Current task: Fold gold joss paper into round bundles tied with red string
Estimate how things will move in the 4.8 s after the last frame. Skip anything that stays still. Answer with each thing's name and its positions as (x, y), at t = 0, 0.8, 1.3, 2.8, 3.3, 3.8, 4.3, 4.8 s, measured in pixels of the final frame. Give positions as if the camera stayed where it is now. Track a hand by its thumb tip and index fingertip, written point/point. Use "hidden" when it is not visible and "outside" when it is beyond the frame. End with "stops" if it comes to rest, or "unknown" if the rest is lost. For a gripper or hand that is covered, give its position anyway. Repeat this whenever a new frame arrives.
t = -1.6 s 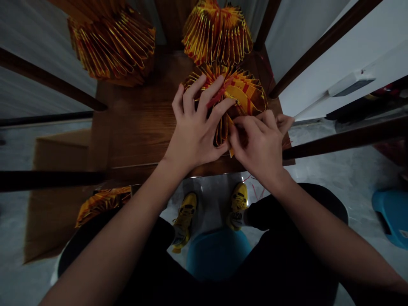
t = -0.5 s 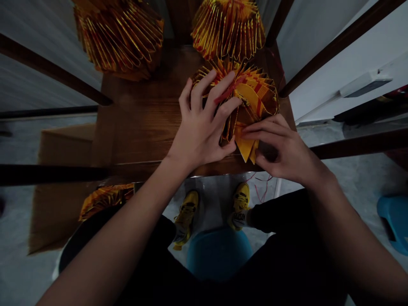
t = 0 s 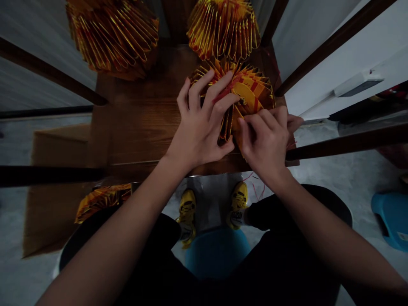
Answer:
left hand: (230, 136)/(240, 102) (236, 136)/(246, 99) (240, 139)/(244, 97) (234, 139)/(245, 103) (230, 137)/(243, 102) (236, 137)/(244, 101) (241, 134)/(242, 102) (246, 135)/(241, 102)
right hand: (240, 122)/(238, 129) (242, 116)/(237, 123) (242, 109)/(234, 114) (247, 126)/(247, 130) (235, 121)/(235, 131) (253, 140)/(244, 128) (247, 141)/(241, 125) (249, 141)/(243, 133)

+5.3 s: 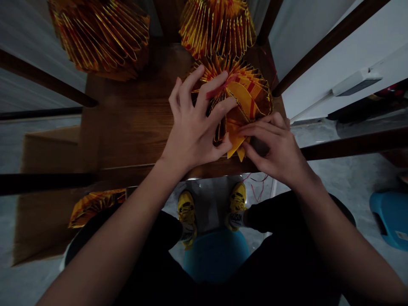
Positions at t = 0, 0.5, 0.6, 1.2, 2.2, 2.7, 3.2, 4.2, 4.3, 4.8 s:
left hand: (227, 136)/(235, 106) (223, 135)/(236, 103) (222, 135)/(235, 102) (227, 136)/(235, 97) (229, 136)/(232, 91) (228, 136)/(235, 99) (220, 138)/(234, 110) (218, 138)/(236, 105) (219, 137)/(236, 105) (222, 136)/(240, 96)
right hand: (244, 145)/(237, 142) (240, 133)/(235, 133) (243, 122)/(238, 128) (230, 117)/(226, 133) (234, 128)/(226, 123) (247, 145)/(237, 129) (251, 151)/(232, 145) (240, 124)/(238, 128) (238, 124)/(237, 130) (231, 117)/(223, 123)

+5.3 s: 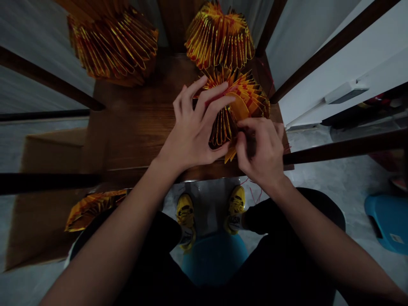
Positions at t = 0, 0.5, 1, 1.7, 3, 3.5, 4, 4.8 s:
left hand: (229, 141)/(239, 100) (233, 136)/(237, 105) (228, 138)/(235, 116) (226, 138)/(238, 113) (225, 136)/(238, 106) (223, 135)/(236, 104) (223, 137)/(233, 102) (229, 139)/(233, 104)
right hand: (241, 135)/(234, 128) (241, 140)/(235, 136) (240, 145)/(233, 139) (234, 142)/(231, 145) (244, 134)/(240, 135) (234, 127)/(231, 133) (232, 124)/(231, 135) (234, 119)/(231, 132)

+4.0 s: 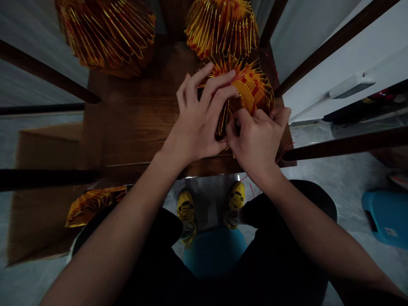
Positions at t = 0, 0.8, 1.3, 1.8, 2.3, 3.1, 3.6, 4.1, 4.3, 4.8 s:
left hand: (225, 132)/(236, 95) (231, 135)/(236, 98) (230, 136)/(237, 98) (228, 136)/(239, 100) (226, 139)/(236, 104) (238, 119)/(232, 105) (226, 120)/(236, 104) (226, 120)/(238, 103) (226, 119)/(238, 103) (231, 117)/(237, 102)

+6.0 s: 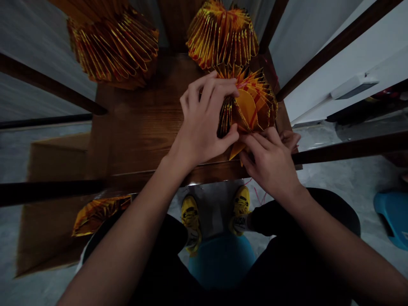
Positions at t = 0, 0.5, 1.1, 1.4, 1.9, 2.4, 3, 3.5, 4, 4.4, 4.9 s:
left hand: (231, 129)/(241, 102) (227, 129)/(236, 106) (227, 131)/(239, 112) (224, 133)/(237, 111) (227, 131)/(239, 111) (228, 129)/(241, 107) (227, 132)/(245, 99) (230, 132)/(244, 99) (226, 134)/(244, 105) (239, 123)/(241, 103) (225, 127)/(244, 100)
right hand: (244, 150)/(239, 147) (248, 130)/(248, 131) (248, 143)/(238, 131) (252, 128)/(250, 130) (239, 126)/(239, 133) (236, 120)/(237, 131) (237, 122)/(232, 127) (240, 127)/(231, 118) (249, 146)/(239, 138) (242, 145)/(239, 136) (239, 146)/(235, 143)

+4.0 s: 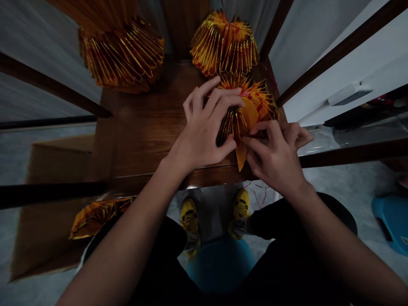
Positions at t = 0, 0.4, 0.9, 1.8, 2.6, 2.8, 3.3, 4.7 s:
left hand: (228, 138)/(247, 111) (241, 128)/(244, 109) (228, 132)/(246, 106) (244, 137)/(244, 114) (223, 140)/(239, 119) (228, 139)/(239, 118) (227, 138)/(236, 113) (232, 137)/(243, 112)
right hand: (250, 150)/(240, 142) (244, 149)/(241, 140) (241, 150)/(236, 146) (248, 149)/(240, 150) (253, 135)/(250, 140) (250, 135)/(249, 137) (236, 125)/(235, 125) (245, 152)/(234, 138)

